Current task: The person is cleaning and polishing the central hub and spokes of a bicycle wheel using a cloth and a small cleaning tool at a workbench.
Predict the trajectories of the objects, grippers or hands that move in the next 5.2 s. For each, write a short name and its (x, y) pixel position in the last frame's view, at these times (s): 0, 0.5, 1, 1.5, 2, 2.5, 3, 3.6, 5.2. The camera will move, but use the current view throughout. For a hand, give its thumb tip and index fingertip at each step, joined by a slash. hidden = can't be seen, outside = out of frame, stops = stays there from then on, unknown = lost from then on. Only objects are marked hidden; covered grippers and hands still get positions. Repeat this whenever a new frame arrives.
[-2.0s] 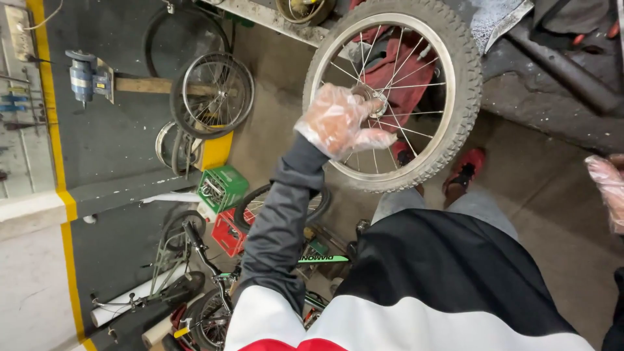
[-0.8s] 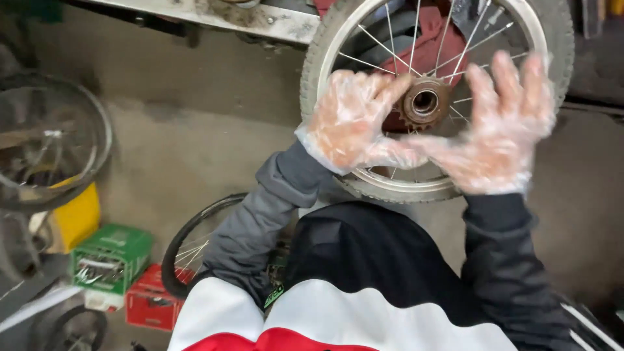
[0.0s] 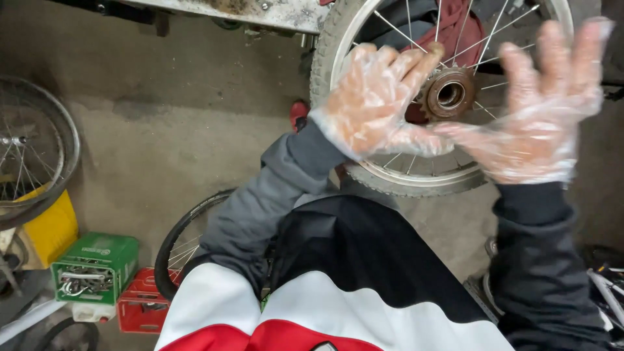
rusty freewheel lock ring: (449, 94) (449, 95) (446, 98) (448, 97) (445, 93) (450, 96) (447, 96) (428, 89) (455, 84)
flat steel wrench: hidden hidden hidden hidden hidden hidden outside outside (523, 57)
left hand: (438, 150)/(431, 56) (444, 161)/(436, 66) (441, 155)/(444, 50) (443, 162)/(400, 104) (452, 153)/(431, 60) (448, 152)/(419, 100) (474, 148)/(446, 121) (465, 99)/(409, 61) (466, 115)/(427, 80)
right hand: (427, 133)/(505, 42) (422, 132)/(499, 43) (420, 134)/(522, 42) (442, 120)/(541, 13) (432, 132)/(478, 67) (440, 149)/(481, 52) (598, 35)/outside outside (556, 60)/(503, 50)

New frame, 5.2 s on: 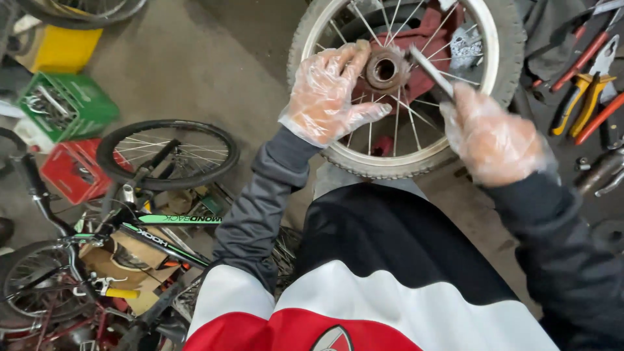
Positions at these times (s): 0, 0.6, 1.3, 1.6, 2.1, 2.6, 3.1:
rusty freewheel lock ring: (385, 70) (381, 74) (378, 74) (379, 73) (503, 107) (513, 102) (518, 100)
flat steel wrench: (434, 74) (465, 78) (513, 90) (522, 89) (522, 96) (594, 144) outside
dark grey cloth: (556, 39) (556, 39) (556, 39) (556, 39) (556, 39) (556, 39) (539, 37)
left hand: (384, 109)/(365, 47) (396, 105)/(380, 53) (399, 105)/(350, 102) (392, 101)/(351, 83) (514, 132)/(517, 92) (542, 122)/(534, 130) (514, 97)/(516, 106)
right hand: (465, 110)/(440, 86) (477, 127)/(488, 104) (516, 136)/(517, 118) (525, 135)/(524, 116) (500, 128)/(517, 101) (561, 173)/(583, 146) (547, 31)/(554, 23)

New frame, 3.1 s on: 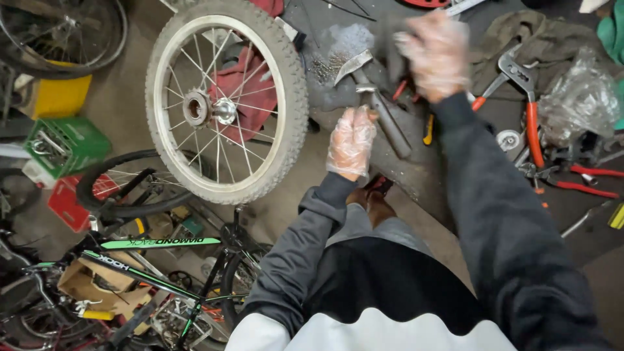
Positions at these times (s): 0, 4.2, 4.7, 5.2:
rusty freewheel lock ring: (369, 115) (105, 22) (181, 43) (116, 174)
flat steel wrench: (458, 8) hidden (450, 40) (450, 40)
dark grey cloth: (395, 51) (422, 92) stops
left hand: (359, 113)/(373, 121) (121, 42)/(115, 19) (181, 59)/(185, 43) (124, 175)/(117, 157)

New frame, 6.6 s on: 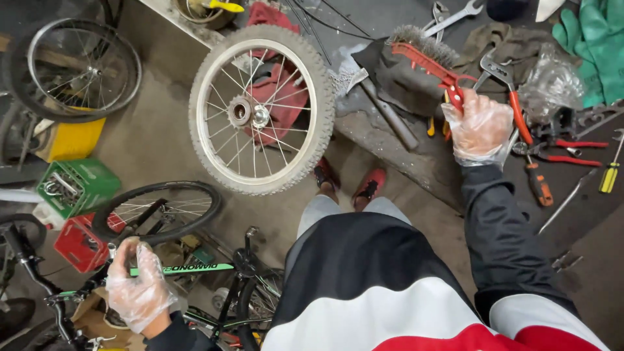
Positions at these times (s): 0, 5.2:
red wire brush: (429, 64) outside
left hand: (140, 252)/(135, 241) outside

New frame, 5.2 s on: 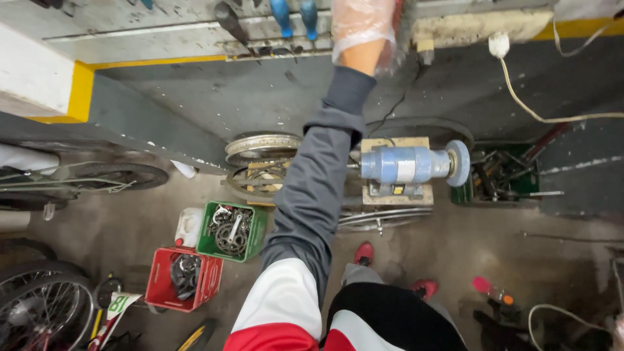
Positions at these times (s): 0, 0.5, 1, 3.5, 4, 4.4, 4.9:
red wire brush: (399, 15) (451, 29) hidden hidden hidden hidden hidden
left hand: outside (389, 33)/(386, 29) (410, 215)/(403, 223) outside outside outside outside

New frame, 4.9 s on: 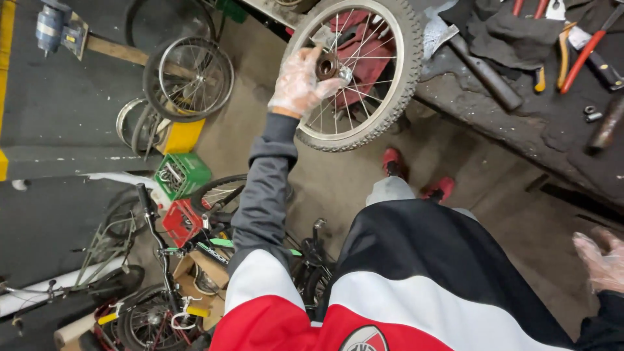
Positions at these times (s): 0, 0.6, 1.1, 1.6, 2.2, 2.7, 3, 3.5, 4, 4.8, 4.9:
rusty freewheel lock ring: (326, 66) (333, 70) (326, 68) (344, 72) (334, 74) (343, 74) (342, 76) (341, 78) hidden hidden hidden
left hand: (343, 80)/(316, 40) (348, 107)/(338, 78) (345, 121)/(306, 105) (357, 115)/(350, 65) (327, 118)/(313, 81) (357, 129)/(346, 94) (350, 117)/(370, 62) (328, 123)/(325, 79) (359, 118)/(361, 63) (360, 120)/(354, 92) (362, 112)/(341, 94)
right hand: (579, 234)/(598, 225) (569, 246)/(591, 250) (557, 249)/(577, 254) (556, 234)/(576, 241) (543, 256)/(559, 264) (542, 233)/(559, 239) (537, 240)/(551, 247) (541, 250)/(554, 258) (545, 244)/(560, 250) stops

